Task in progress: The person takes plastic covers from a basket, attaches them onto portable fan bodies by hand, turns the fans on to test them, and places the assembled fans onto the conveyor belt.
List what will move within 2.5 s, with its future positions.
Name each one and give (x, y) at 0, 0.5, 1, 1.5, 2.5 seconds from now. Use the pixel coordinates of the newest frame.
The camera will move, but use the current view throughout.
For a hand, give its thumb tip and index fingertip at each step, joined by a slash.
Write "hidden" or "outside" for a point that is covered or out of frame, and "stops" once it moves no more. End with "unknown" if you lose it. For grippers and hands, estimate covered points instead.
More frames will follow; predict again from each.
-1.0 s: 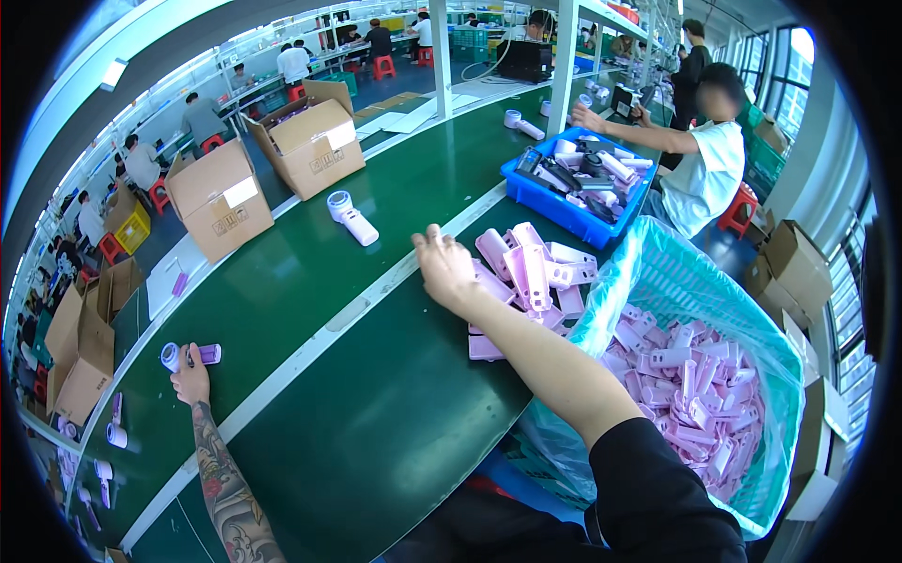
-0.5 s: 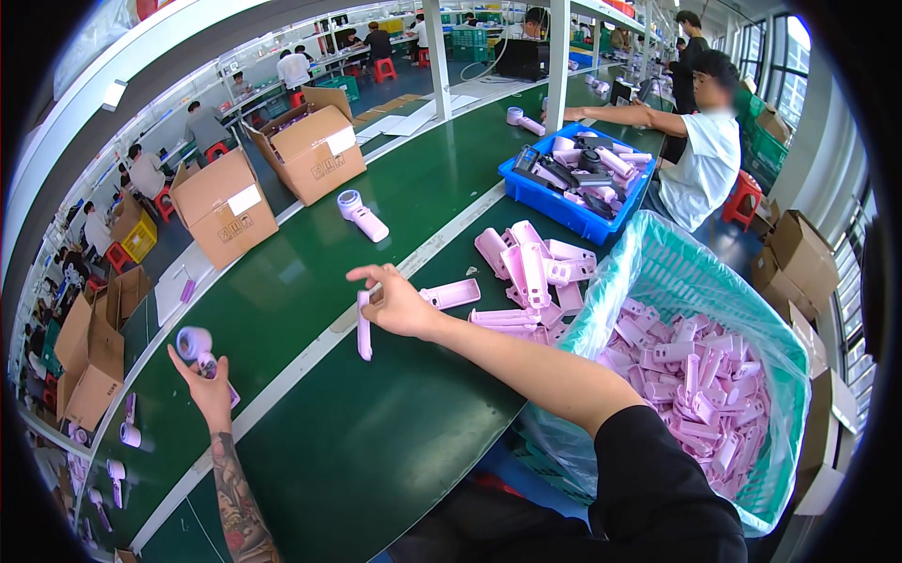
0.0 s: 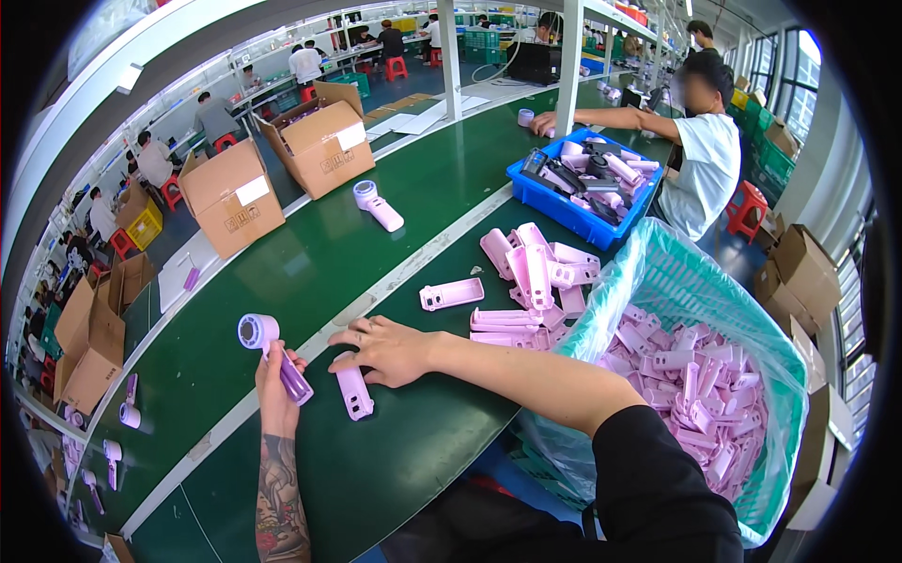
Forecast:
lilac portable fan body: (276, 358) (285, 366) (309, 345) (316, 343) (342, 302)
pink plastic fan cover: (354, 390) (337, 322) (334, 347) (337, 360) (362, 310)
left hand: (275, 347)/(286, 345) (283, 354)/(295, 346) (297, 353)/(313, 334) (331, 360)/(323, 335) (323, 356)/(338, 347)
right hand: (367, 360)/(340, 358) (353, 331)/(330, 320) (347, 364)/(330, 337) (341, 368)/(332, 339) (369, 300)/(351, 313)

